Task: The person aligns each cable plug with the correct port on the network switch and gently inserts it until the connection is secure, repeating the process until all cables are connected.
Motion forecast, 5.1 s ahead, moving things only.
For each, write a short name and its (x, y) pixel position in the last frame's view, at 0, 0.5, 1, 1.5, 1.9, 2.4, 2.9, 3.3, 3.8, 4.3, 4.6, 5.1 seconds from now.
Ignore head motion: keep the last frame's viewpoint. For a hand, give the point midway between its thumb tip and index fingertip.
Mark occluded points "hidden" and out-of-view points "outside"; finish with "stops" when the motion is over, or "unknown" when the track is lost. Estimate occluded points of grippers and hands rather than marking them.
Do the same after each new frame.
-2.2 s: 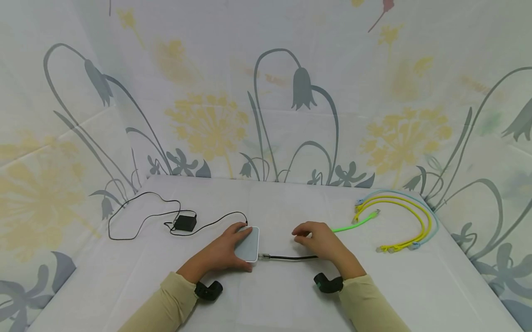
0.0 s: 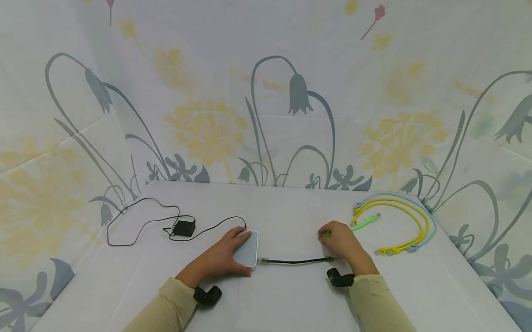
short green ethernet cable: (356, 228) (357, 228) (361, 234) (360, 239) (357, 239) (351, 240) (350, 242) (347, 246) (344, 250) (338, 250) (334, 250) (330, 252)
right hand: (322, 236) (325, 236) (327, 238) (323, 237) (318, 239) (308, 237) (308, 240) (302, 239) (295, 241) (292, 244) (287, 246) (283, 248)

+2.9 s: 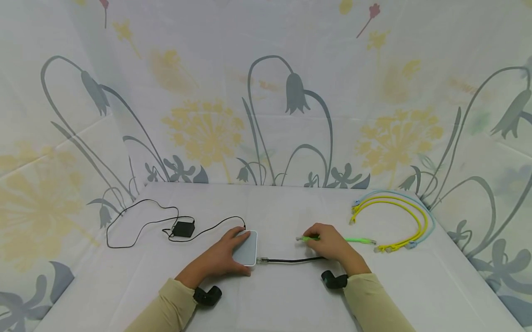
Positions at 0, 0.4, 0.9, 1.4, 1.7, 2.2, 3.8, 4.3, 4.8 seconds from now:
short green ethernet cable: (348, 240) (346, 243) (342, 248) (337, 248) (333, 248) (329, 250) (317, 250) stops
right hand: (307, 239) (301, 237) (295, 240) (291, 243) (286, 245) (282, 247) (275, 254) stops

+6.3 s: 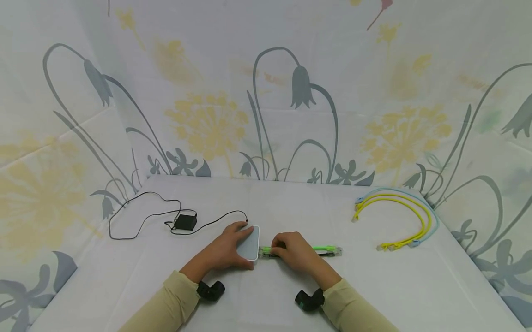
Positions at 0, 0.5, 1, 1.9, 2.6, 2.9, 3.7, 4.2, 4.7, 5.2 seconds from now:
short green ethernet cable: (316, 248) (315, 247) (315, 247) (315, 247) (314, 247) (315, 247) (326, 252) (276, 254) (302, 255) (302, 255)
right hand: (273, 249) (272, 250) (273, 249) (272, 249) (271, 249) (272, 249) (275, 251) (281, 251) (292, 247) (304, 238)

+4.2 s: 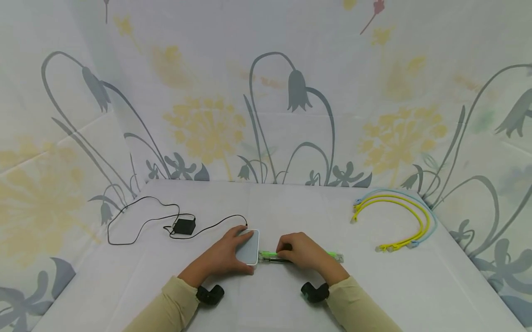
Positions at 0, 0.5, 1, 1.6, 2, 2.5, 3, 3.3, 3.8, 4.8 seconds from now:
short green ethernet cable: (273, 255) (301, 256) stops
right hand: (280, 253) (290, 249) (302, 240) (320, 233) (335, 231) (345, 232) (355, 235) (362, 237) (376, 240) (383, 248)

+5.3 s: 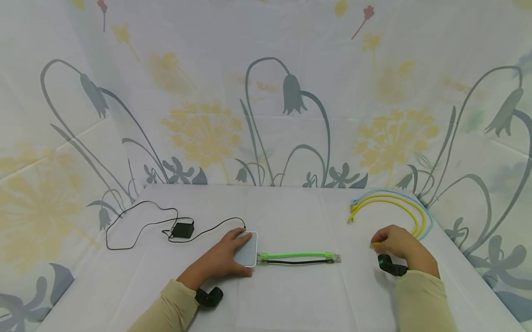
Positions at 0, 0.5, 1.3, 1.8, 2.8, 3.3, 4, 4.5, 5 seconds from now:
yellow ethernet cable: (407, 211) (407, 213) (404, 216) (402, 218) (397, 222) (394, 223) (390, 227) (385, 229) (382, 232)
right hand: (375, 246) (364, 237) (350, 230) (347, 231) (331, 238) (322, 238) (310, 239) (304, 241) (299, 242)

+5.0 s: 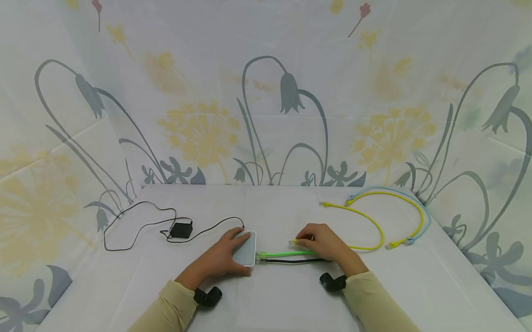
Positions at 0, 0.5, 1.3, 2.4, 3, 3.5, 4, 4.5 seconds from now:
yellow ethernet cable: (380, 230) (375, 230) (370, 230) (364, 230) (363, 231) (360, 231) stops
right hand: (298, 241) (292, 242) (285, 243) (277, 245) (274, 245) (270, 246) (267, 247) (265, 247)

